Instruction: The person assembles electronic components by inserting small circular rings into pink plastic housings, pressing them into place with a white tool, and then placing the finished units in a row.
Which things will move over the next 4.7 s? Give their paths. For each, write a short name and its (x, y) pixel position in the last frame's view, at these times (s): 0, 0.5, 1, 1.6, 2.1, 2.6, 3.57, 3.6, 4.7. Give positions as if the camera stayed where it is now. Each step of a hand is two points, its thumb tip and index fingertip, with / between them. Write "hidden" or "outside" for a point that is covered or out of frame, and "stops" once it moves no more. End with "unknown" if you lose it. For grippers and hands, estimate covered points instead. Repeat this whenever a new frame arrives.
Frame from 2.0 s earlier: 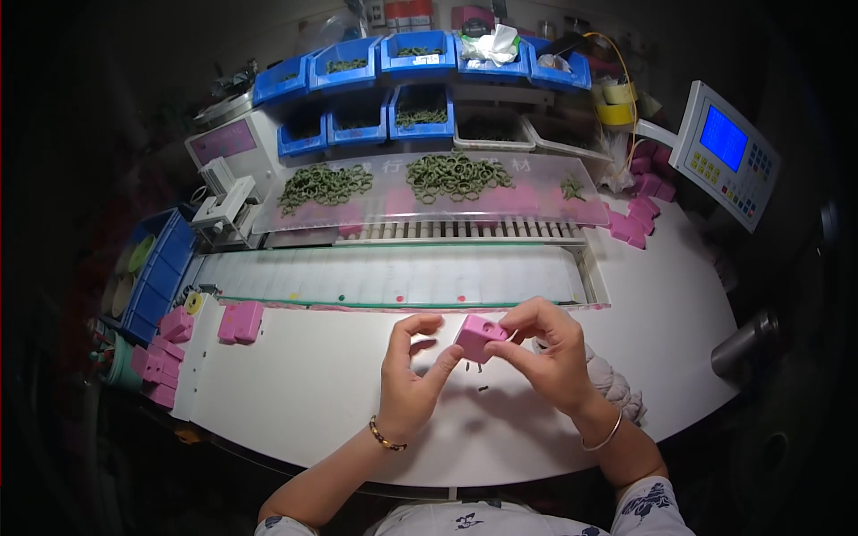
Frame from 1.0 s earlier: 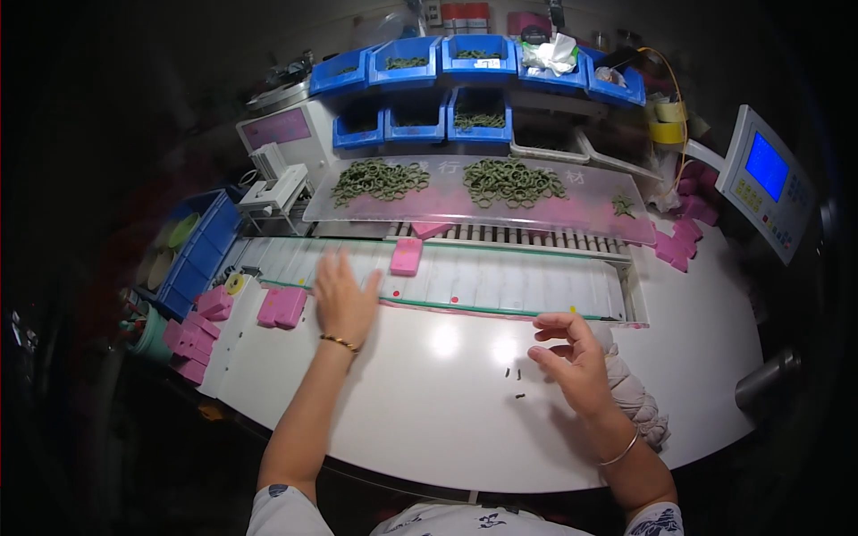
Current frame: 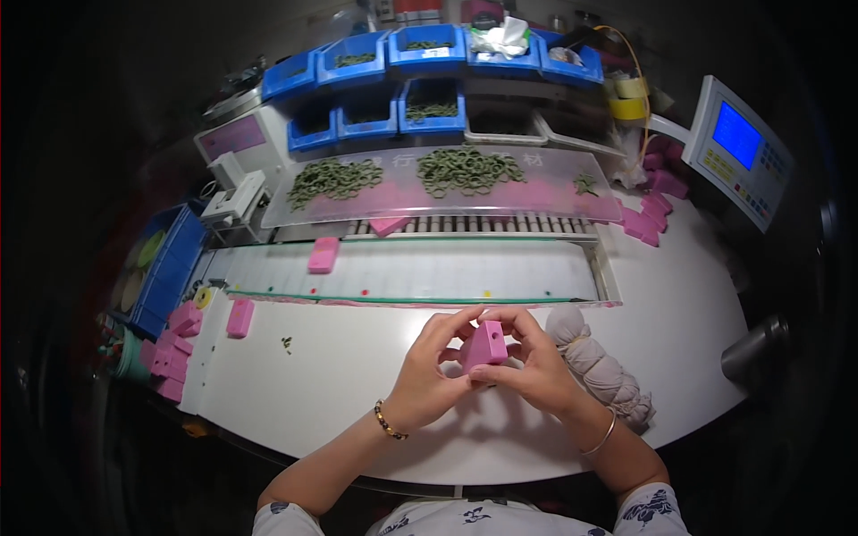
pink rubber mold: (484, 347) (500, 314) (493, 360) (463, 370) (468, 370) (446, 350) (462, 384) (459, 381) (496, 334)
green wax ring: hidden (516, 316) (494, 339) (467, 365) (469, 370) (482, 346) (486, 324) (482, 321) hidden
left hand: (490, 375)/(477, 305) (485, 348)/(477, 283) (491, 331)/(502, 333) (461, 322)/(452, 344) (468, 324)/(455, 329) (426, 289)/(436, 311) (483, 342)/(489, 336) (480, 339)/(486, 333) (483, 283)/(500, 304)
right hand: (474, 373)/(483, 321) (522, 331)/(517, 283) (498, 361)/(485, 324) (471, 371)/(473, 352) (482, 373)/(483, 362) (495, 359)/(496, 350) (509, 348)/(509, 338) (511, 344)/(511, 333) (505, 355)/(502, 341)

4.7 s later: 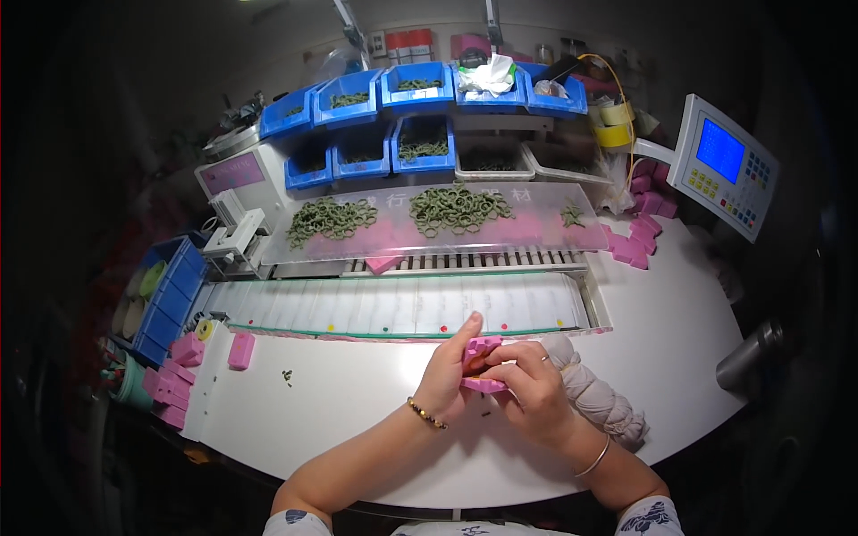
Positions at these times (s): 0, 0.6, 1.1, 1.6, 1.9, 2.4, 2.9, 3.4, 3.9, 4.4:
pink rubber mold: (481, 366) (458, 380) (471, 394) (463, 394) (467, 408) (458, 399) (433, 387) (415, 360) (453, 378) (460, 369)
twisted white cloth pouch: (593, 393) (593, 393) (580, 371) (543, 381) (527, 397) (521, 399) (528, 415) (549, 413) (589, 391) (589, 391)
left hand: (471, 317)/(488, 336) (447, 325)/(462, 348) (460, 343)/(477, 364) (452, 342)/(466, 359) (455, 347)/(489, 355) (427, 341)/(446, 354) (396, 342)/(424, 351) (383, 333)/(397, 335) (443, 357)/(453, 355) (461, 385)/(429, 361)
right hand: (494, 384)/(491, 372) (508, 414)/(487, 395) (567, 387)/(555, 338) (538, 396)/(515, 370) (511, 417)/(479, 397) (511, 422)/(478, 404) (517, 440)/(481, 423) (534, 433)/(506, 412) (527, 390)/(519, 353) (483, 373)/(494, 352)

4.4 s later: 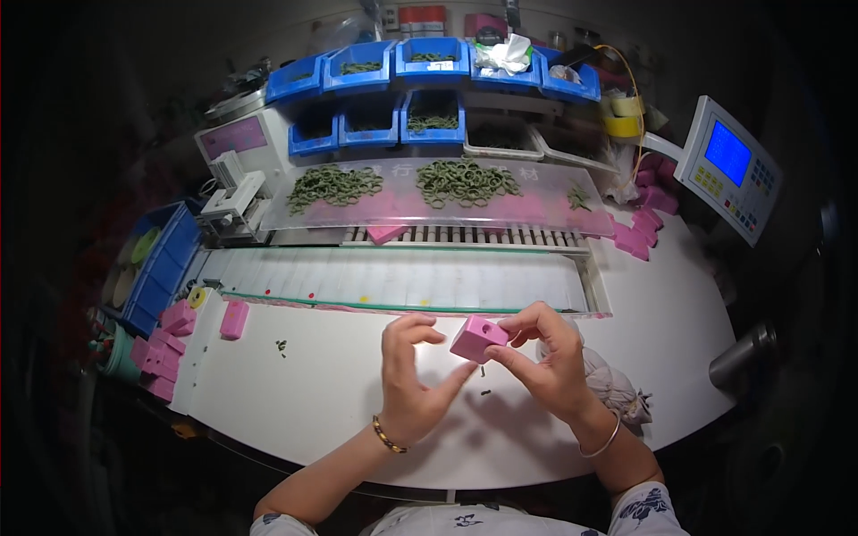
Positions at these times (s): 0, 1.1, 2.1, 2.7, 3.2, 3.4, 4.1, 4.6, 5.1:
pink rubber mold: (479, 339) (316, 253) (316, 253) (316, 253) (316, 253) (316, 253) (316, 253) (316, 253) hidden
pink rubber mold: (235, 319) (238, 309) (516, 317) (451, 348) (472, 367) (464, 362) (467, 384) (463, 349) (438, 376)
green wax ring: hidden hidden (468, 337) (442, 349) (463, 372) (457, 379) (490, 333) (487, 331) (480, 358)
left hand: (467, 360)/(436, 333) (252, 309)/(228, 294) (489, 364)/(484, 289) (435, 305)/(447, 324) (456, 324)/(454, 330) (441, 314)/(443, 322) (487, 350)/(496, 350) (473, 337)/(472, 333) (469, 352)/(464, 355)
right hand: (492, 348)/(504, 327) (489, 354)/(488, 327) (508, 348)/(507, 304) (452, 398)/(446, 371) (467, 379)/(475, 361) (466, 387)/(470, 374) (502, 360)/(504, 353) (504, 366)/(503, 353) (516, 338)/(520, 325)

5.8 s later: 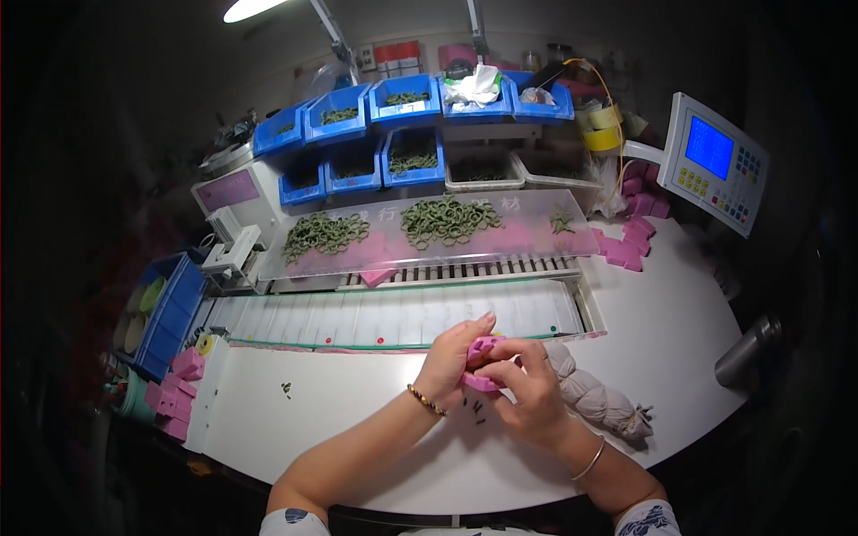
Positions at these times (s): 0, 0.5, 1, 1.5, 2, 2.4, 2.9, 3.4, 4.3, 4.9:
pink rubber mold: (483, 364) (445, 386) (444, 395) (468, 401) (456, 403) (453, 395) (444, 382) (443, 381) (455, 393) (436, 409)
twisted white cloth pouch: (594, 395) (594, 395) (578, 390) (526, 410) (517, 409) (518, 418) (508, 426) (502, 419) (605, 390) (605, 390)
left hand: (484, 313)/(489, 332) (447, 335)/(468, 357) (436, 349)/(466, 370) (454, 348)/(483, 363) (439, 351)/(457, 370) (432, 347)/(453, 361) (429, 360)/(450, 359) (415, 351)/(442, 356) (454, 382)/(463, 362) (450, 415)/(457, 387)
right hand: (488, 388)/(487, 368) (471, 417)/(458, 404) (566, 403)/(554, 355) (519, 427)/(485, 398) (514, 425)/(476, 401) (511, 430)/(472, 411) (495, 439)/(457, 422) (490, 432)/(452, 415) (473, 402)/(476, 372) (476, 415)/(474, 391)

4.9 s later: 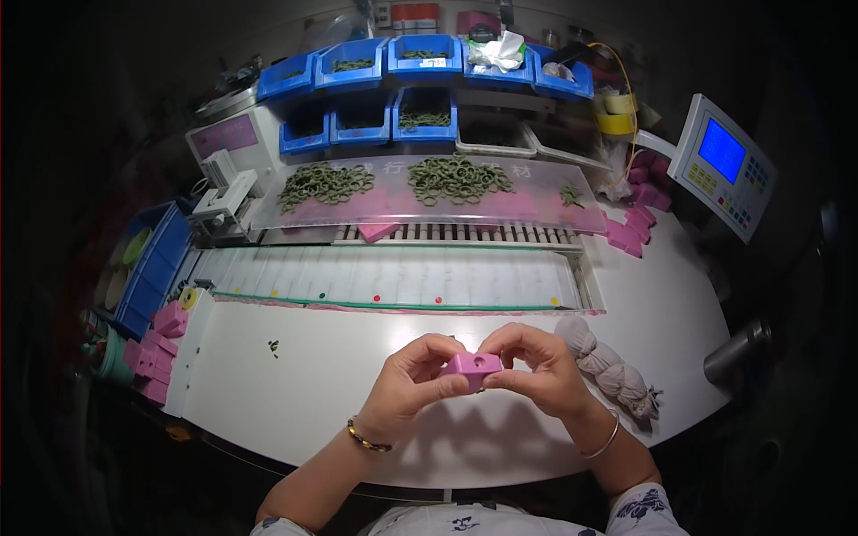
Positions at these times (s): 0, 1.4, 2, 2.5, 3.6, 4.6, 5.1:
pink rubber mold: (472, 370) (259, 252) (259, 252) (259, 252) (259, 252) (259, 252) hidden
left hand: (457, 381)/(464, 352) (387, 240)/(371, 225) (405, 212)/(394, 200) (390, 210)/(389, 200) (482, 395)/(491, 347) (332, 358)/(316, 321) (378, 523)/(383, 512)
right hand: (484, 382)/(483, 357) (502, 367)/(496, 341) (488, 379)/(479, 353) (485, 382)/(474, 359) (540, 374)/(537, 345) (386, 415)/(383, 348) (353, 423)/(327, 359)

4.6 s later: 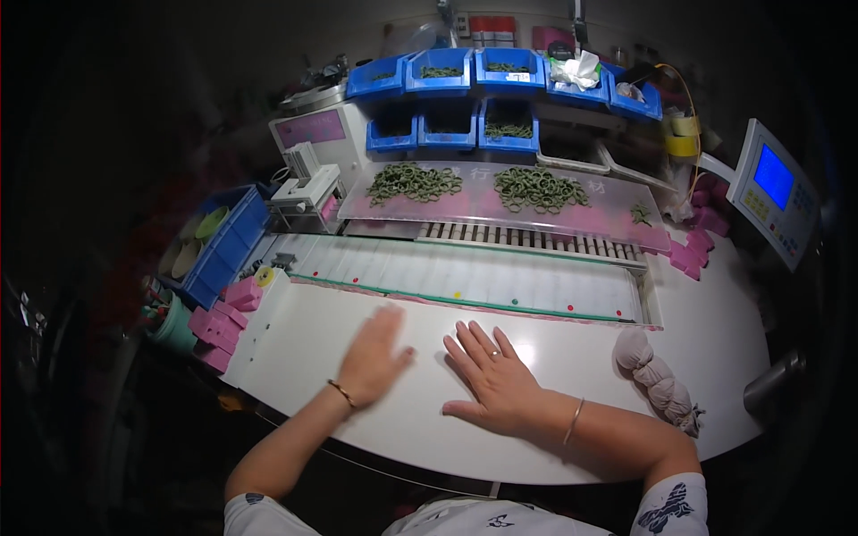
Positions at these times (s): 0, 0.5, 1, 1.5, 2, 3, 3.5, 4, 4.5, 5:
bunch of pink rubber molds: (684, 256) (684, 256) (684, 256) (684, 256) (684, 256) (680, 248) (682, 259) (669, 314) (524, 332) (440, 327)
pink rubber mold: hidden hidden hidden hidden hidden (700, 239) (695, 252) (698, 308) (594, 329) (538, 335)
left hand: (398, 349)/(388, 312) (420, 512)/(428, 501) (386, 505)/(391, 491) (434, 481)/(442, 472) (608, 332)/(618, 299) (670, 269)/(673, 245) (675, 284)/(672, 263) (660, 341)/(663, 316) (481, 363)/(498, 324) (472, 309)/(472, 276)
right hand: (447, 408)/(453, 343) (413, 413)/(396, 348) (351, 495)/(316, 456) (521, 388)/(507, 343) (673, 316)/(689, 292) (696, 232)/(709, 227) (686, 248)/(696, 239) (689, 307)/(703, 294) (586, 346)/(597, 308) (532, 363)/(540, 301)

